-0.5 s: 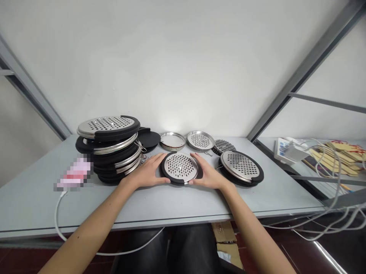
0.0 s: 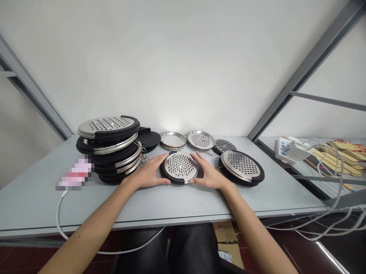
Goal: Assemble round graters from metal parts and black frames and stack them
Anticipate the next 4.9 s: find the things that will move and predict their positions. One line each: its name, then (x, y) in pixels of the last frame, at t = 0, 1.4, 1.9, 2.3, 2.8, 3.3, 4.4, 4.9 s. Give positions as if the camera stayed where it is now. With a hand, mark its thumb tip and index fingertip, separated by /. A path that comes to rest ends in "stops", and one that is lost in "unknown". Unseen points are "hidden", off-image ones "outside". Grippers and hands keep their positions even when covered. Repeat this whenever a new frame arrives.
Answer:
round metal grater with black frame: (181, 168) (179, 167) (180, 166) (179, 165) (181, 159) (180, 157) (211, 145) (258, 156)
left hand: (169, 183)/(170, 154) (172, 183)/(171, 154) (172, 182)/(170, 156) (172, 180)/(171, 158) (171, 169)/(171, 159) (167, 161)/(168, 159) (168, 164)/(165, 144) (169, 166)/(171, 159)
right hand: (190, 182)/(190, 153) (188, 181)/(189, 154) (186, 180)/(188, 154) (186, 180)/(187, 156) (194, 163)/(192, 156) (194, 161)/(191, 161) (219, 156)/(223, 146) (264, 168)/(260, 157)

